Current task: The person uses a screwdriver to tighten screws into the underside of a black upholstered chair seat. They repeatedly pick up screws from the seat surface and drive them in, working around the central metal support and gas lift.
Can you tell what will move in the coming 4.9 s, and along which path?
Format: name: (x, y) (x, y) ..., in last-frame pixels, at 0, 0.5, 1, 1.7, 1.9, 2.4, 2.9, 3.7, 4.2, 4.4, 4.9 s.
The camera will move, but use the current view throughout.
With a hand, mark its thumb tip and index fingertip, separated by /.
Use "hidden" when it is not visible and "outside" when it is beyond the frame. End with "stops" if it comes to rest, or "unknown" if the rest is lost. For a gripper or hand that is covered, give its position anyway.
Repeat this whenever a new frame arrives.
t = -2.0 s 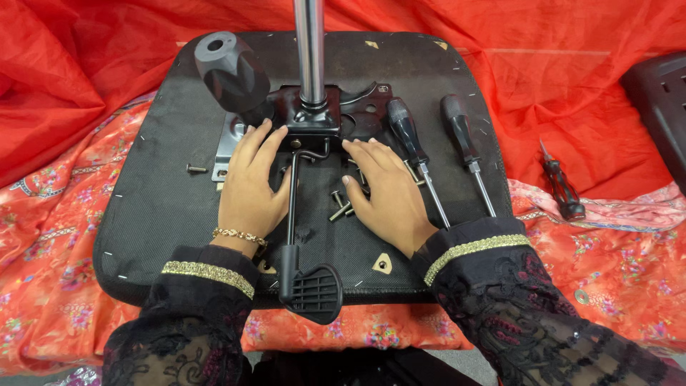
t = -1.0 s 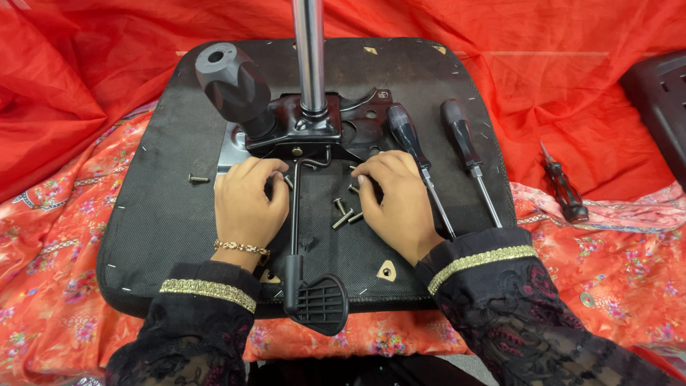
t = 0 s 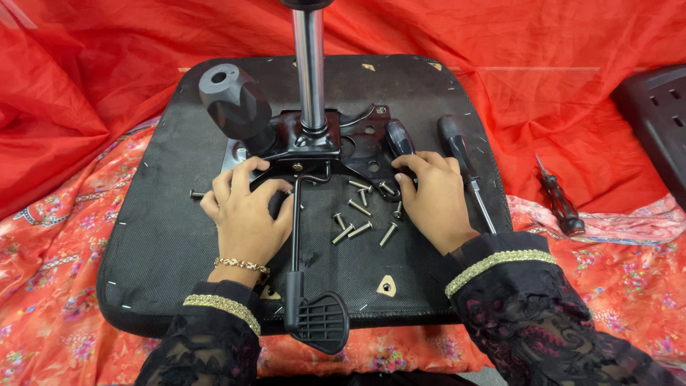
black-handled Phillips screwdriver: (404, 150) (408, 151) (429, 167) (404, 153) (395, 153) (364, 148) (353, 157) (313, 174) (303, 185) (296, 189) (279, 198)
silver screw: (281, 194) (273, 191) (280, 194) (268, 249) (278, 268) (268, 285) stops
left hand: (292, 202)/(289, 197) (279, 183)/(268, 174) (281, 188)/(278, 185) (265, 244)/(268, 230) (279, 273)/(280, 259) (263, 292)/(275, 278) (266, 297)/(278, 285) (274, 297)/(263, 287) stops
right hand: (400, 179)/(397, 165) (411, 165)/(407, 148) (426, 141)/(423, 142) (426, 120)/(397, 126) (398, 133)/(382, 125) (363, 150)/(357, 125) (349, 151)/(349, 125) (301, 196)/(309, 147) (289, 205)/(294, 148) (281, 216)/(287, 151) (264, 222)/(246, 165)

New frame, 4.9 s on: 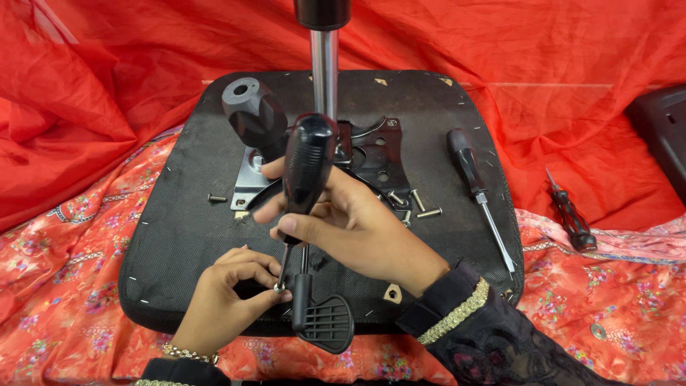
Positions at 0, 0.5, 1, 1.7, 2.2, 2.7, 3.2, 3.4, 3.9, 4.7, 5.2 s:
black-handled Phillips screwdriver: (299, 200) (277, 207) (281, 212) (252, 216) (259, 216) (261, 210) (263, 211) (264, 216) (282, 205) (312, 166) (302, 181)
silver screw: (279, 288) (279, 294) (278, 292) (278, 292) (278, 292) (278, 292) (278, 292) (278, 292) (280, 290) (237, 267) (271, 295)
left hand: (287, 298)/(273, 291) (284, 303)/(284, 296) (244, 249)/(258, 222) (240, 217)/(227, 146) (238, 207)/(236, 129) (276, 219)/(252, 144) (271, 209)/(247, 151) (234, 205)/(250, 154) (286, 294)/(276, 281) (257, 261)/(242, 268) (279, 303)/(279, 293)
right hand: (283, 224)/(267, 169) (258, 227)/(243, 167) (241, 244)/(261, 184) (254, 256)/(231, 189) (250, 262)/(230, 200) (250, 267)/(238, 223) (248, 266)/(240, 216) (252, 265)/(237, 215) (257, 248)/(266, 220) (280, 193)/(284, 175) (272, 208)/(278, 193)

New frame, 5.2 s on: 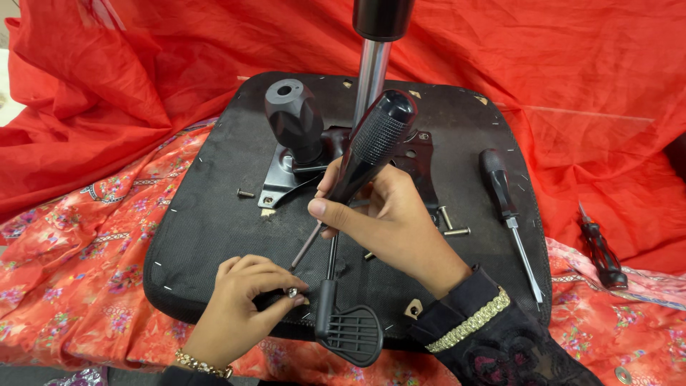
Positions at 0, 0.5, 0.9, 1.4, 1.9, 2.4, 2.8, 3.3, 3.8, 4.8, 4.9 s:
black-handled Phillips screwdriver: (345, 184) (336, 202) (316, 208) (299, 209) (276, 214) (297, 206) (278, 217) stops
left hand: (300, 301)/(301, 291) (302, 297)/(294, 286) (302, 298)/(298, 283) (306, 302)/(293, 289) (301, 299)/(300, 288) (293, 306)/(295, 260) (256, 240)/(252, 159) (285, 211)/(252, 145) (274, 213)/(239, 147) (268, 219)/(255, 156) (290, 229)/(271, 163)
right hand: (314, 207)/(320, 194) (306, 226)/(312, 205) (286, 261)/(286, 214) (278, 254)/(282, 216) (266, 256)/(265, 217) (293, 242)/(276, 210) (279, 259)/(259, 206) (280, 261)/(263, 220) (279, 258)/(258, 202) (269, 263)/(260, 215) (268, 267)/(257, 207)

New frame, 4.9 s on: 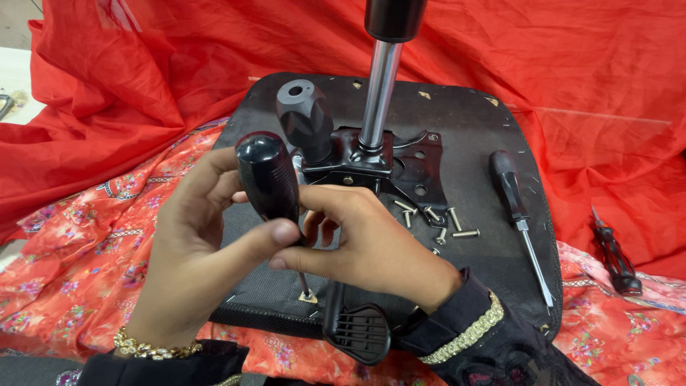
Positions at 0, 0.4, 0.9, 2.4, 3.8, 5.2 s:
left hand: (293, 229)/(274, 162) (267, 227)/(268, 168) (259, 222)/(264, 167) (276, 217)/(279, 171) (240, 206)/(253, 168) (289, 219)/(275, 164)
right hand: (271, 266)/(260, 207) (277, 268)/(260, 214) (269, 263)/(267, 228) (271, 259)/(259, 212) (270, 259)/(251, 195) (260, 258)/(280, 223)

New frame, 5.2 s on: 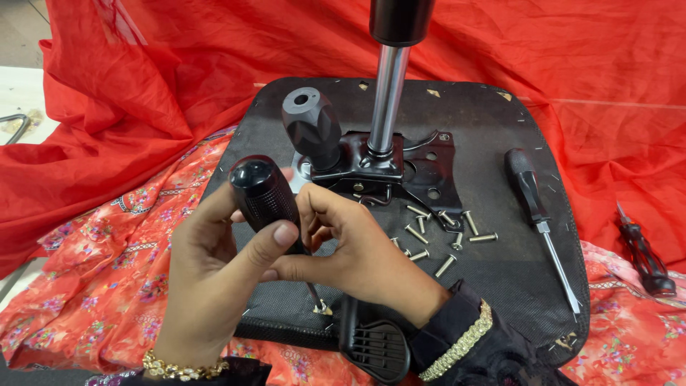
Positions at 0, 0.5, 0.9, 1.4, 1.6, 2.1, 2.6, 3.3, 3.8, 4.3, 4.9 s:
left hand: (292, 229)/(277, 175) (293, 228)/(285, 183) (278, 236)/(276, 183) (292, 240)/(261, 181) (296, 226)/(283, 178) (296, 224)/(290, 174) (303, 225)/(291, 175) (283, 219)/(280, 167) (274, 210)/(277, 164) (259, 209)/(270, 163) (259, 202)/(271, 159)
right hand: (265, 270)/(284, 233) (265, 279)/(284, 242) (276, 264)/(270, 227) (280, 266)/(270, 227) (273, 270)/(291, 230) (274, 275)/(284, 240) (267, 273)/(253, 213) (276, 264)/(260, 198) (269, 272)/(262, 203) (269, 276)/(268, 203) (281, 269)/(270, 205)

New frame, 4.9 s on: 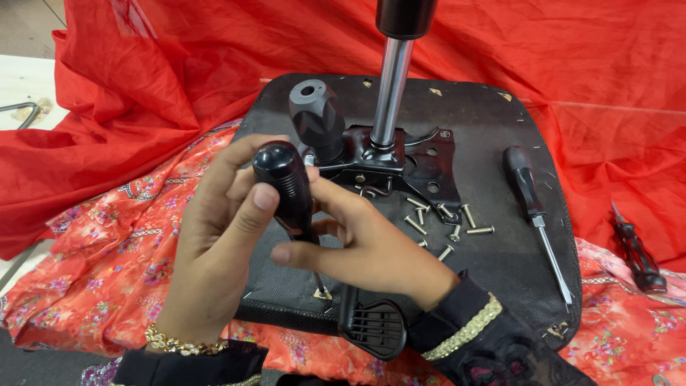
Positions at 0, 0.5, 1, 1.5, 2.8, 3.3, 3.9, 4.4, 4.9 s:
left hand: (265, 190)/(277, 149) (280, 195)/(274, 142) (311, 201)/(296, 151) (291, 199)/(275, 147) (303, 199)/(289, 159) (274, 183)/(286, 147) (267, 190)/(293, 161) (277, 177)/(298, 156) (285, 176)/(304, 146)
right hand: (284, 257)/(274, 194) (284, 257)/(279, 208) (275, 252)/(289, 212) (267, 274)/(296, 218) (281, 257)/(271, 204) (285, 249)/(273, 209) (281, 256)/(288, 206) (287, 249)/(270, 196) (290, 251)/(268, 196)

